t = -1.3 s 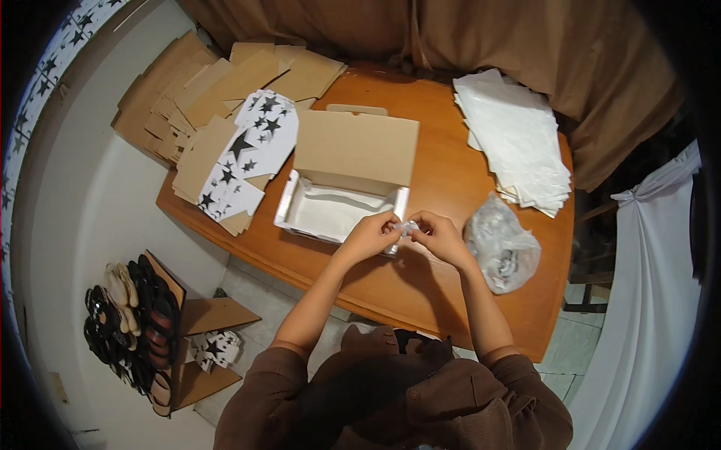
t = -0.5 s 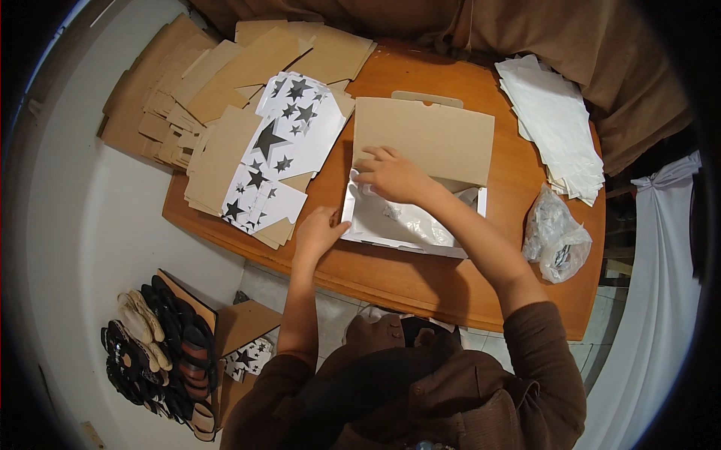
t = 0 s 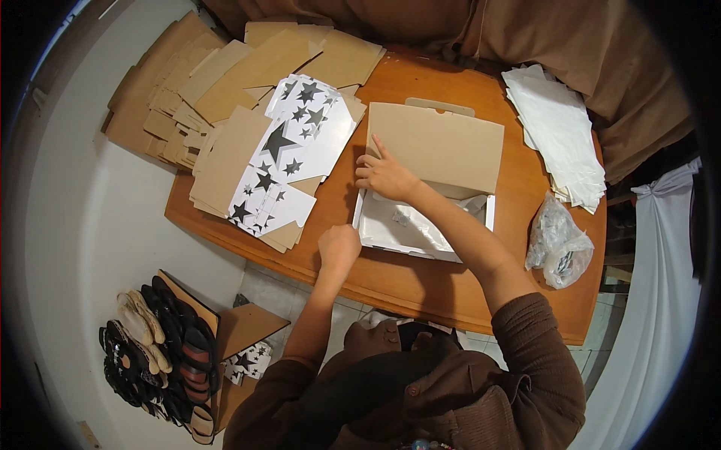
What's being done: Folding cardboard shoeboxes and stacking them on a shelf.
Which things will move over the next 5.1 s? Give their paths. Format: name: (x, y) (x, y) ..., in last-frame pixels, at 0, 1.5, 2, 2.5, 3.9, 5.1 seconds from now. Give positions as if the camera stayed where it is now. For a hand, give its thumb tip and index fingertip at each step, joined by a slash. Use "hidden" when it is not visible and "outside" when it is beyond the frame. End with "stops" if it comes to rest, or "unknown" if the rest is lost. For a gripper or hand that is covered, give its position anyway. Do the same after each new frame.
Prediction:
star-patterned shoebox: (429, 189) (460, 223) (458, 222) (456, 220) (454, 214) (453, 211)
left hand: (357, 230)/(349, 239) (424, 230)/(448, 213) (429, 240)/(447, 222) (431, 247)/(440, 225) (427, 248)/(438, 232) (419, 245)/(426, 236)
right hand: (368, 184)/(362, 185) (485, 247)/(484, 225) (470, 244)/(472, 218) (465, 266)/(462, 251) (473, 250)/(470, 235) (467, 254)/(471, 246)

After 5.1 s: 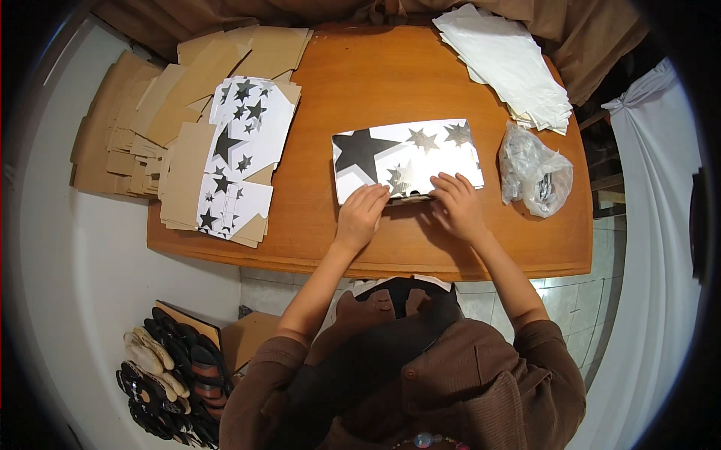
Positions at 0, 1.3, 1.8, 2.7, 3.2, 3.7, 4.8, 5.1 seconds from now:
star-patterned shoebox: (407, 161) (406, 158) (407, 160) (409, 158) (431, 158) (477, 192) outside outside
left hand: (381, 204)/(386, 194) (397, 205)/(403, 198) (396, 204)/(402, 196) (410, 193)/(407, 169) (408, 245)/(391, 207) (438, 228)/(466, 195) (277, 445)/outside outside
right hand: (436, 202)/(436, 192) (421, 208)/(418, 195) (426, 210)/(426, 196) (451, 136)/(458, 133) (465, 208)/(467, 184) (490, 234)/(521, 183) (259, 426)/outside outside

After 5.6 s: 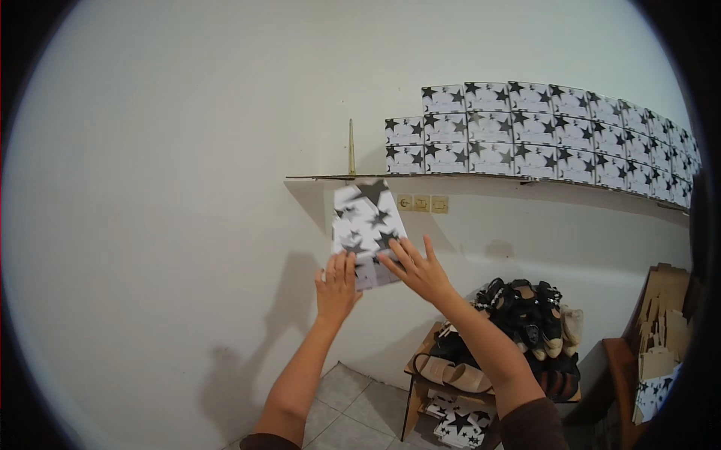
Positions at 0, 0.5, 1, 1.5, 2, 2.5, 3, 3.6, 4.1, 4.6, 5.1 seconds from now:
star-patterned shoebox: (370, 233) (359, 132) (398, 108) (400, 103) (404, 106) (404, 106) hidden hidden hidden hidden hidden
left hand: (358, 292)/(353, 256) (353, 172)/(346, 141) (385, 125)/(379, 97) (398, 125)/(383, 107) (405, 137)/(392, 123) (516, 338)/(521, 325) outside unknown
right hand: (403, 268)/(380, 253) (388, 150)/(368, 138) (420, 116)/(398, 97) (411, 125)/(403, 106) (421, 140)/(424, 126) (527, 344)/(533, 340) outside unknown

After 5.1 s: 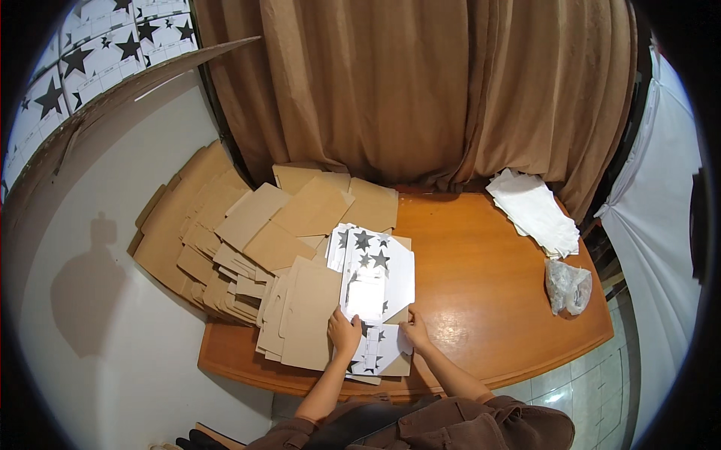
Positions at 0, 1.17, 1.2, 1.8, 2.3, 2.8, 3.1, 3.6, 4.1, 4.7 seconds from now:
star-patterned shoebox: (363, 298) (523, 251) (524, 251) (525, 234) (515, 255) (513, 278) (521, 282) (518, 280) (509, 279) (501, 278)
left hand: (357, 318)/(338, 306) (515, 251)/(494, 221) (513, 252)/(497, 218) (486, 259)/(471, 276) (488, 268)/(475, 275) (494, 302)/(481, 308) (516, 330)/(488, 298) (505, 325)/(507, 291) (493, 280)/(483, 260) (482, 255)/(480, 229)
right hand: (400, 322)/(406, 309) (534, 247)/(533, 238) (536, 245)/(535, 237) (552, 214)/(549, 207) (532, 230)/(530, 224) (517, 277)/(516, 259) (514, 279)/(514, 260) (515, 280)/(515, 261) (516, 282)/(517, 264) (507, 292)/(509, 274)

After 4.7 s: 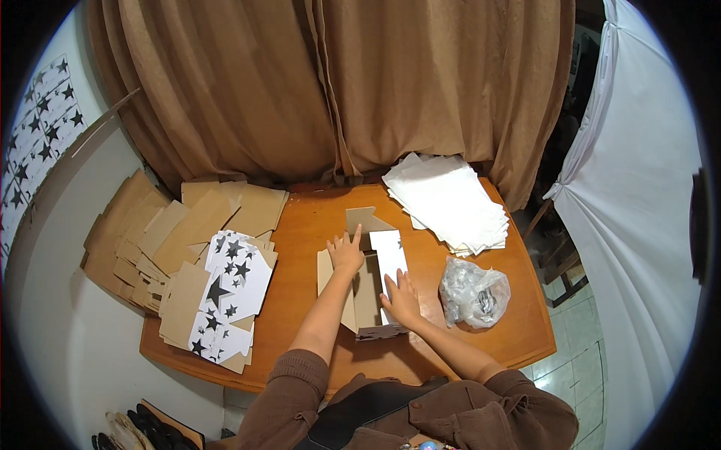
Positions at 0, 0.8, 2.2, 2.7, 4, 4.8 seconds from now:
star-patterned shoebox: (368, 281) (374, 282) (373, 281) (376, 282) (380, 282) (382, 296)
left hand: (360, 254)/(357, 226) (383, 311)/(380, 310) (379, 297)/(369, 298) (384, 298)/(384, 298) (374, 244)/(377, 216) (370, 269)/(383, 262)
right hand: (382, 297)/(387, 276) (385, 294)/(391, 272) (384, 291)/(391, 268) (385, 294)/(391, 272) (383, 271)/(388, 255) (389, 278)/(389, 262)

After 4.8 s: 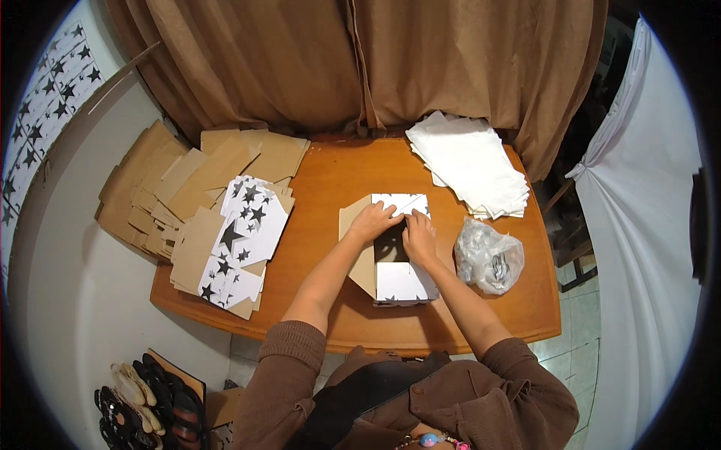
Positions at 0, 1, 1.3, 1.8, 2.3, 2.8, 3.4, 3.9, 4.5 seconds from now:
left hand: (388, 221)/(401, 214) (391, 231)/(393, 227) (387, 230)/(389, 227) (379, 224)/(380, 206) (399, 243)/(382, 219) (402, 255)/(389, 234) (399, 257)/(387, 236) (392, 243)/(374, 224) (382, 247)/(373, 238)
right hand: (405, 231)/(407, 215) (408, 237)/(412, 222) (407, 234)/(410, 222) (405, 240)/(410, 226) (402, 244)/(411, 225) (417, 242)/(417, 229) unknown

